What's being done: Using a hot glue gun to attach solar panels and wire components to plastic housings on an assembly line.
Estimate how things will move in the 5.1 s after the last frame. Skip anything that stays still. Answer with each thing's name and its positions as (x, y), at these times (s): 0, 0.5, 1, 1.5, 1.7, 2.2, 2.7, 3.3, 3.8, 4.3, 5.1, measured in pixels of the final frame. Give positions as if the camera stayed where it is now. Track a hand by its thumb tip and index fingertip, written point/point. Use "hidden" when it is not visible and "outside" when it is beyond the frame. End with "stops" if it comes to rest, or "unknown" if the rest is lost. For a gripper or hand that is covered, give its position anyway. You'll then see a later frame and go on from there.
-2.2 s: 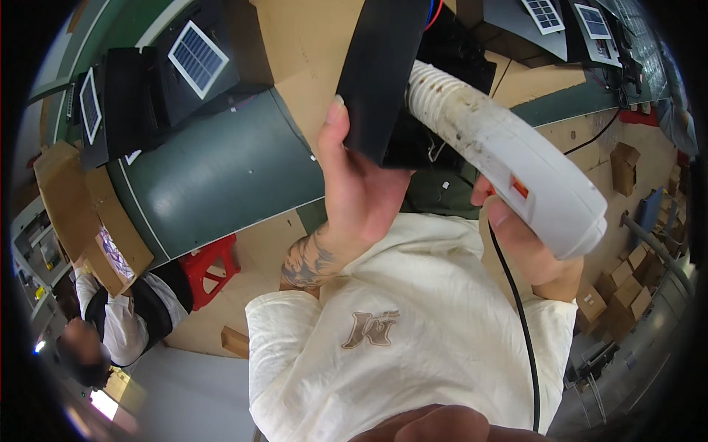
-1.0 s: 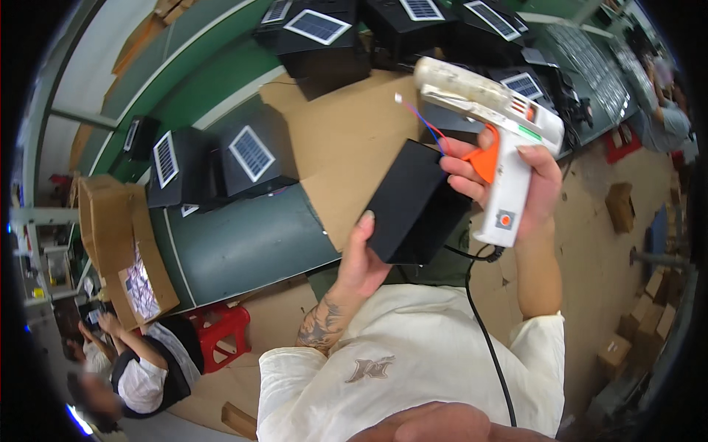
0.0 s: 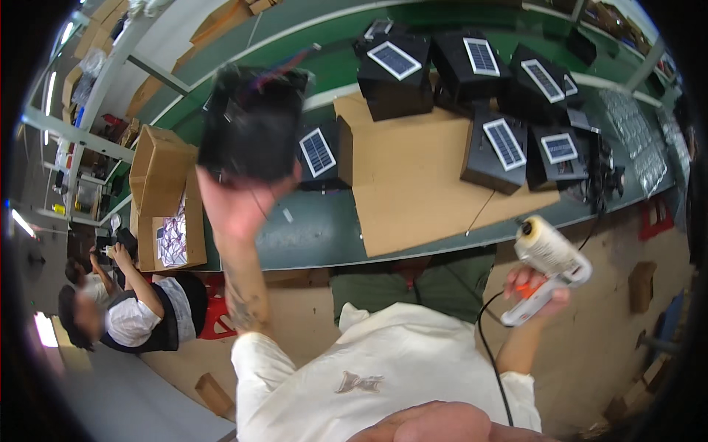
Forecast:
white hot glue gun: (553, 261) (500, 250) (507, 245) (494, 256) (515, 247) (521, 279) (513, 280) (512, 271) (504, 251) (475, 227) (475, 230)
black plastic housing: (254, 124) (322, 48) (334, 49) (334, 49) (334, 49) (334, 49) hidden hidden hidden hidden hidden
black plastic housing: (378, 35) (378, 35) (378, 35) (380, 22) outside (416, 204) (410, 222) stops
small white-framed solar panel: (379, 29) (379, 29) (379, 29) (390, 72) (395, 98) (409, 190) (401, 209) (394, 211) (381, 213) stops
left hand: (214, 142)/(255, 110) (299, 52)/(320, 47) (365, 16)/(347, 10) (405, 21)/(384, 4) outside (412, 245)/(429, 182) (385, 239)/(428, 191) (378, 240)/(422, 205) (380, 243)/(388, 193) (386, 244)/(382, 194) (391, 245)/(387, 193)
right hand: (558, 294)/(532, 285) (511, 276)/(486, 264) (499, 267)/(473, 244) (508, 280)/(499, 248) (522, 279)/(508, 248) (524, 303)/(507, 297) (516, 311)/(498, 301) (516, 305)/(499, 297) (521, 282)/(491, 256) (495, 249)/(473, 250) (487, 257)/(475, 235)

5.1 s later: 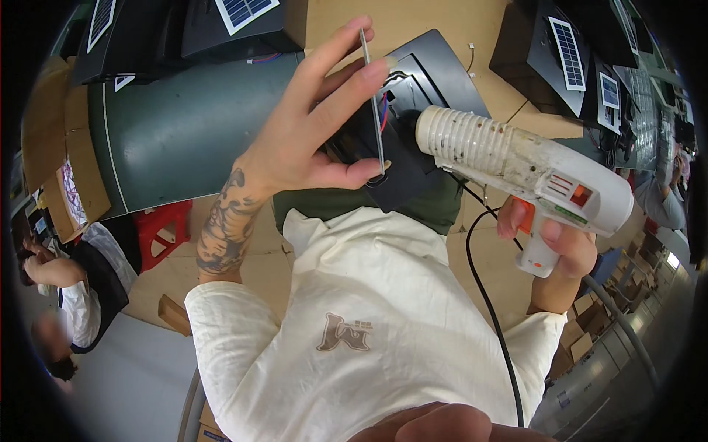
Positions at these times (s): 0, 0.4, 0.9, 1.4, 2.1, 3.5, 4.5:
white hot glue gun: (533, 171) (535, 184) (551, 190) (577, 144) (574, 158) (545, 210) (530, 216)
small white-framed solar panel: (373, 102) (376, 99) (376, 100) (387, 99) (377, 109) (374, 92) (422, 109)
left hand: (379, 157)/(398, 69) (379, 150)/(398, 64) (379, 142)/(394, 63) (385, 149)/(402, 65) (407, 146)/(359, 125) (354, 154)/(400, 64) (394, 134)/(426, 128)
right hand: (552, 231)/(523, 173) (551, 245)/(529, 179) (547, 255)/(534, 186) (589, 212)/(560, 149) (578, 229)/(556, 175) (551, 252)/(526, 235) (533, 255)/(516, 245)

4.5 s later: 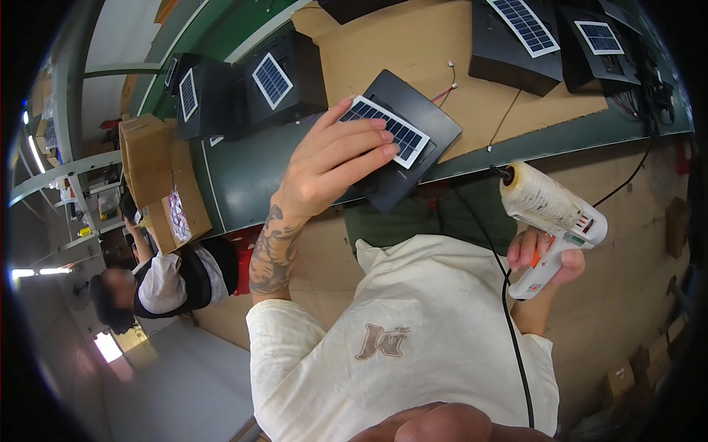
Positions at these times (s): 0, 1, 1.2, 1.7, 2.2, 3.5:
white hot glue gun: (555, 212) (573, 210) (565, 199) (561, 190) (494, 139) (490, 143)
black plastic housing: (396, 138) (398, 137) (395, 137) (379, 107) (379, 108) (370, 119)
left hand: (372, 154)/(388, 144) (407, 202)/(416, 152) (406, 194)/(413, 149) (306, 105)/(343, 91) (315, 115)/(348, 100) (303, 125)/(337, 106)
right hand: (568, 257)/(543, 246) (576, 253)/(555, 243) (573, 246)/(550, 236) (577, 258)/(540, 216) (496, 183)/(477, 151) (491, 184)/(483, 166)

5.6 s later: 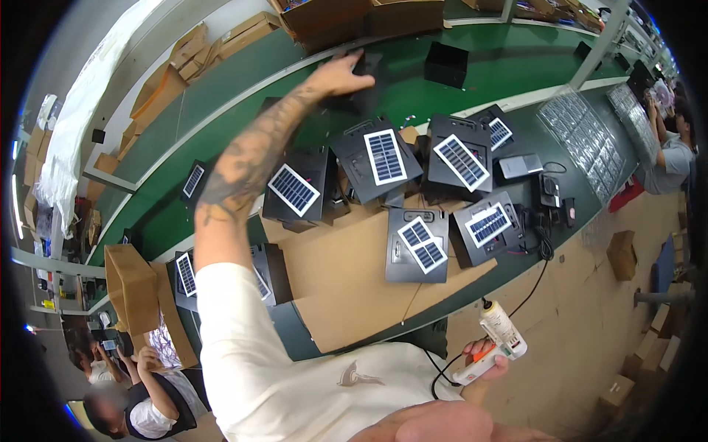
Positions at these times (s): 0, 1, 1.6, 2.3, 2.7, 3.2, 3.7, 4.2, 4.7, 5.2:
white hot glue gun: (501, 335) (499, 344) (505, 325) (456, 345) (446, 340) (443, 336) (437, 338) (393, 326) (384, 325) (389, 329)
black plastic housing: (356, 86) (218, 180) (220, 182) (330, 319) (336, 325) stops
small white-framed solar panel: hidden hidden hidden (328, 319) (329, 336) (333, 332) (317, 332) (311, 336) stops
left hand: (371, 85)/(359, 51) (246, 111)/(234, 98) (234, 173)/(225, 142) (346, 333)/(344, 294) (328, 353)/(338, 322) (319, 347)/(356, 335) (322, 357)/(320, 320) (327, 359)/(293, 318) stops
right hand: (499, 360)/(482, 349) (501, 365)/(486, 368) (506, 348)/(496, 346) (471, 361)/(453, 369) (461, 360)/(440, 363) (457, 360)/(437, 360) (455, 363)/(430, 354) (406, 348)/(394, 327) (392, 344)/(390, 322) (394, 353)/(397, 320)

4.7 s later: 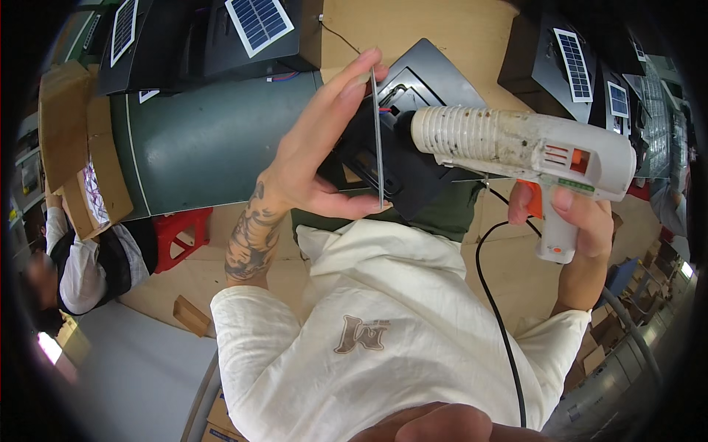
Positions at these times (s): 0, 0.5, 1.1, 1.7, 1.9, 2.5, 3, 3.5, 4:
white hot glue gun: (533, 152) (541, 163) (544, 177) (562, 220) (581, 183) (563, 148) (574, 162) (579, 161) (588, 189)
small white-framed solar panel: (377, 138) (379, 139) (378, 143) (383, 142) (385, 144) (383, 144) (380, 146) (401, 135) (419, 125)
left hand: (385, 200)/(364, 73) (384, 206)/(366, 75) (386, 203)/(370, 76) (391, 194)/(385, 88) (393, 195)/(388, 92) (392, 190)/(382, 87) (397, 195)/(392, 96) unknown
right hand: (564, 194)/(524, 152) (568, 213)/(538, 152) (575, 234)/(551, 163) (572, 267)/(577, 203) (574, 266)/(574, 186) (575, 216)/(560, 145) (582, 233)/(573, 161) (599, 220)/(576, 167) (602, 234)/(571, 230)

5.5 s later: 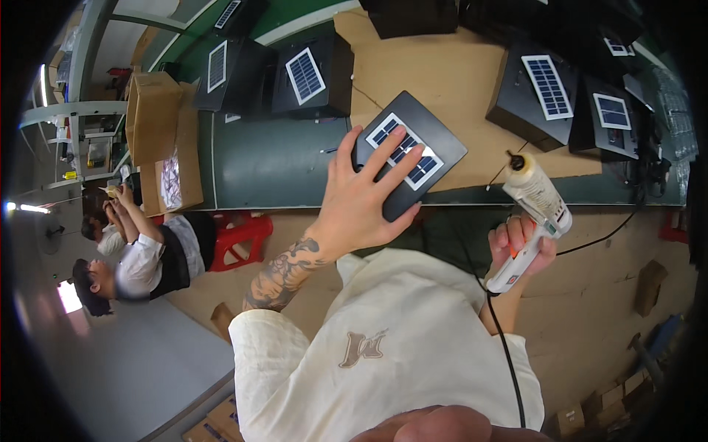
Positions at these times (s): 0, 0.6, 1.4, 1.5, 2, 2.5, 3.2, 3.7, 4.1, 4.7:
white hot glue gun: (538, 199) (537, 185) (513, 197) (504, 191) (487, 173) (496, 181) (492, 186) (450, 208) (456, 188) (504, 173)
black plastic housing: (407, 155) (389, 131) (402, 128) (406, 132) (414, 141) (412, 138) (414, 143) (403, 154) (378, 119) (277, 110)
left hand: (404, 202)/(412, 145) (317, 140)/(361, 117) (333, 147)/(371, 121) (333, 148)/(374, 120) (343, 157)/(387, 137) (351, 156)/(381, 141) (349, 164)/(381, 145) (338, 162)/(385, 140) (328, 144)/(370, 114) (224, 145)/(282, 93)
right hand: (547, 245)/(525, 236) (517, 247)/(504, 229) (509, 249)/(488, 204) (507, 243)/(487, 206) (481, 218)/(477, 200) (490, 225)/(486, 201) (493, 233)/(474, 190) (453, 253)/(468, 213) (457, 236)/(474, 217) (496, 200)/(483, 172)

